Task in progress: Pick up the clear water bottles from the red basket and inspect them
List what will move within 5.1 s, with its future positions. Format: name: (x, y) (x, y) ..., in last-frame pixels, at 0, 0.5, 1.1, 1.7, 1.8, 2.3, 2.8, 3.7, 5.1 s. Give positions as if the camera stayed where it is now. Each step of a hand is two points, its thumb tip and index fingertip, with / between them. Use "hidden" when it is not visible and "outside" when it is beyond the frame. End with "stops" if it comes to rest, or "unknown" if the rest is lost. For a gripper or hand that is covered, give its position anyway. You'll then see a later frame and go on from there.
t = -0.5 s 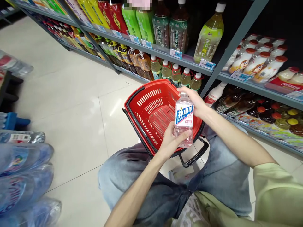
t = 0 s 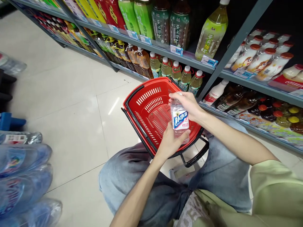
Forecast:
clear water bottle with blue and white label: (180, 120) (183, 117) (184, 118) (185, 118) (185, 118) (185, 118) (184, 118) (186, 122) (183, 119)
left hand: (189, 130)/(180, 122) (192, 128)/(183, 120) (191, 129)/(183, 121) (192, 128)/(183, 122) (192, 128)/(184, 122) (192, 130)/(184, 123) (195, 131)/(183, 122) (192, 141)/(192, 125) (195, 129)/(190, 123)
right hand: (167, 94)/(171, 98) (170, 92)/(174, 98) (172, 93)/(176, 98) (172, 94)/(176, 99) (172, 94)/(176, 99) (173, 94)/(176, 98) (173, 95)/(175, 98) (175, 94)/(172, 97) (175, 97)/(177, 102)

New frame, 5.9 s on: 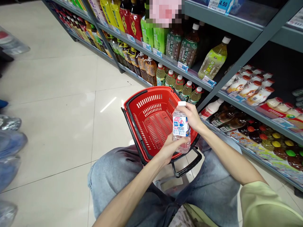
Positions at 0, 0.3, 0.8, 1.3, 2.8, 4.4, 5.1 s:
left hand: (191, 138)/(186, 133) (191, 138)/(186, 132) (191, 138)/(185, 132) (190, 138)/(185, 133) (181, 131)/(189, 134) (178, 128)/(174, 127) (169, 129)/(182, 133)
right hand: (177, 107)/(178, 111) (177, 107)/(178, 111) (178, 107)/(178, 110) (177, 107)/(178, 111) (186, 100)/(183, 104) unknown

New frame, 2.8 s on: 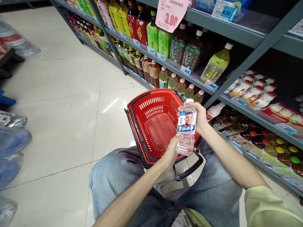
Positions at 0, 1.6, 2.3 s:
left hand: (184, 134)/(191, 137) (180, 130)/(176, 130) (171, 131)/(184, 135)

